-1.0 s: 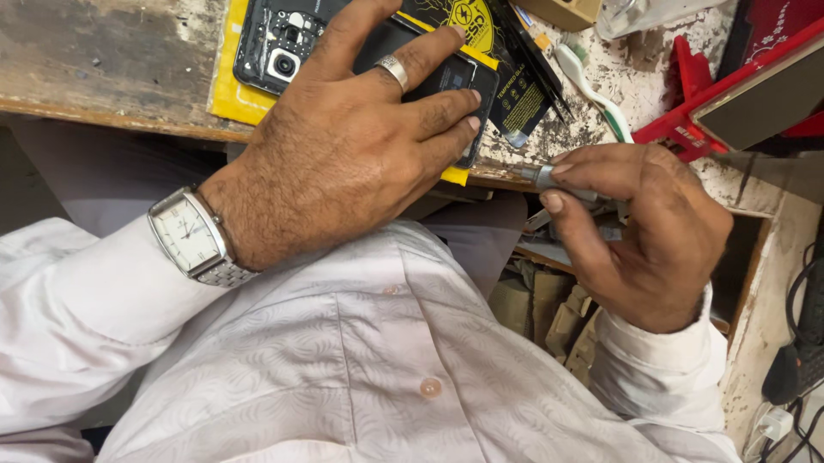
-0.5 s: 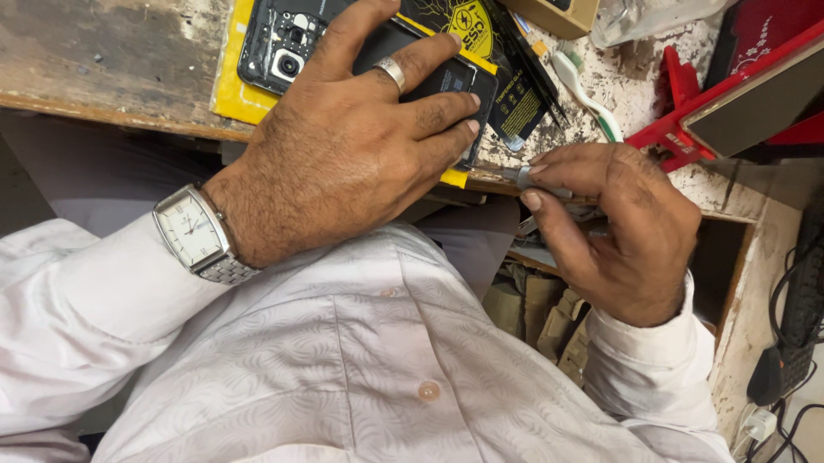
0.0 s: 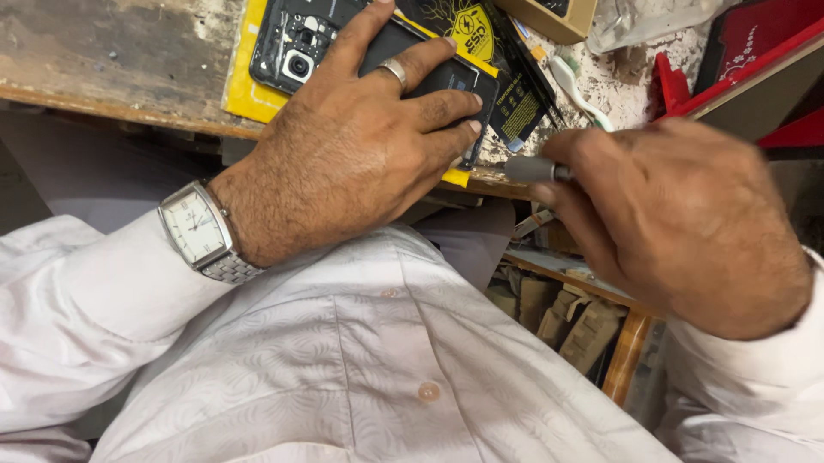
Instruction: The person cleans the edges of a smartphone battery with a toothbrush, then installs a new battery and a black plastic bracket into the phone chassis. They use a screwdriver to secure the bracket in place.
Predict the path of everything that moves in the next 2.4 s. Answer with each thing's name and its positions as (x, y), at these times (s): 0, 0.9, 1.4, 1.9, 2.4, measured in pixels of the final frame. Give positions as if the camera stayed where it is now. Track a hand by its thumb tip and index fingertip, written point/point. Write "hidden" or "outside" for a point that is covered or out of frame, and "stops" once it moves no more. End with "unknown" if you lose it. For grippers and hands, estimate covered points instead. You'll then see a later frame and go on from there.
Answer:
silver precision screwdriver: (534, 170) (561, 172) (536, 180) (539, 170) (533, 173)
left hand: (450, 166)/(457, 132) (441, 169)/(448, 137) (440, 167)/(442, 140) (446, 169)/(453, 138) (447, 173)/(461, 140)
right hand: (536, 192)/(558, 142) (583, 177)/(613, 162) (554, 188)/(570, 172) (547, 186)/(563, 160) (554, 193)/(575, 161)

